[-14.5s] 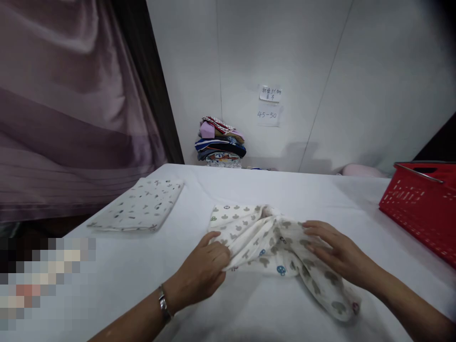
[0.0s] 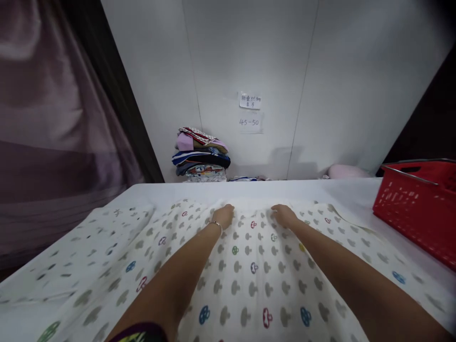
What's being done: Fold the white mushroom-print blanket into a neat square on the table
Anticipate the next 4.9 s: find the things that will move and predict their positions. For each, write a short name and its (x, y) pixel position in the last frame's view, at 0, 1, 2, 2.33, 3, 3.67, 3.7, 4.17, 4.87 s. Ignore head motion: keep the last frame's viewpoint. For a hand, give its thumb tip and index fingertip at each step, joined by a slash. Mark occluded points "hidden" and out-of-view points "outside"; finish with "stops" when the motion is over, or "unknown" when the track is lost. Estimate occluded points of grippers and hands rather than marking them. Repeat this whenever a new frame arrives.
white mushroom-print blanket: (253, 276) (250, 261) (250, 268) (251, 264) (248, 262) outside outside outside outside
left hand: (232, 214)/(234, 213) (228, 201)/(232, 201) (229, 203)/(230, 203) (230, 201)/(232, 201) (230, 199)/(231, 201) (154, 306)/(163, 293) (152, 307)/(160, 296) (154, 321)/(160, 309) (136, 269)/(139, 260)
right hand: (275, 213)/(272, 209) (269, 200)/(266, 200) (266, 200)/(267, 202) (266, 199)/(267, 200) (272, 200)/(269, 196) (306, 252)/(295, 242) (306, 252)/(295, 241) (388, 300)/(372, 284) (333, 231)/(323, 229)

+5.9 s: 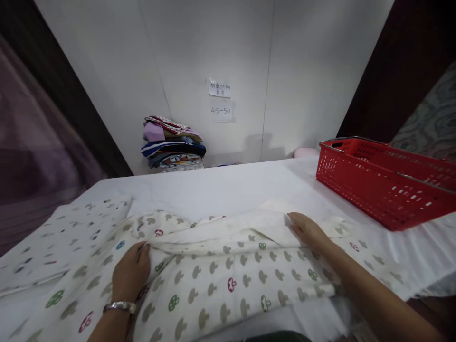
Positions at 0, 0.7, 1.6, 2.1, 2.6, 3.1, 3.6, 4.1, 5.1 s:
white mushroom-print blanket: (224, 271) (222, 268) (226, 267) (225, 262) (230, 261) (239, 263) (241, 265) (240, 263) (241, 260)
right hand: (294, 225)/(289, 216) (284, 243)/(282, 236) (295, 198)/(295, 199) (275, 201)/(275, 202) (296, 177)/(294, 174) (311, 176)/(309, 177) (318, 186)/(311, 186) (328, 176)/(329, 181) (326, 178)/(326, 180)

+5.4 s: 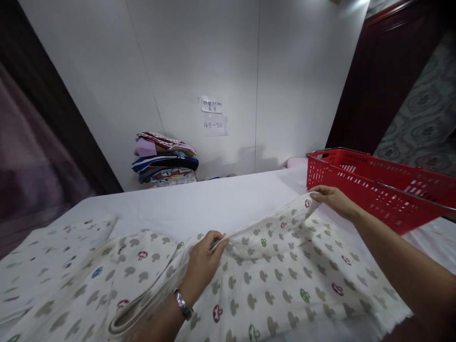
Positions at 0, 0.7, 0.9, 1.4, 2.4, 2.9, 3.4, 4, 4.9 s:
white mushroom-print blanket: (229, 285) (227, 287) (228, 286) (230, 289) (209, 288) (219, 302) (217, 297) (217, 300) (212, 299)
left hand: (226, 241)/(224, 242) (230, 243)/(226, 251) (225, 240)/(220, 248) (229, 247)/(227, 253) (258, 292)/(258, 275) (193, 303)/(195, 277) (220, 316)/(224, 303) (229, 299)/(222, 300) (196, 252)/(198, 248)
right hand: (311, 194)/(309, 194) (317, 198)/(316, 198) (320, 206)/(314, 204) (323, 199)/(324, 199) (272, 286)/(263, 274) (308, 245)/(305, 239) unknown

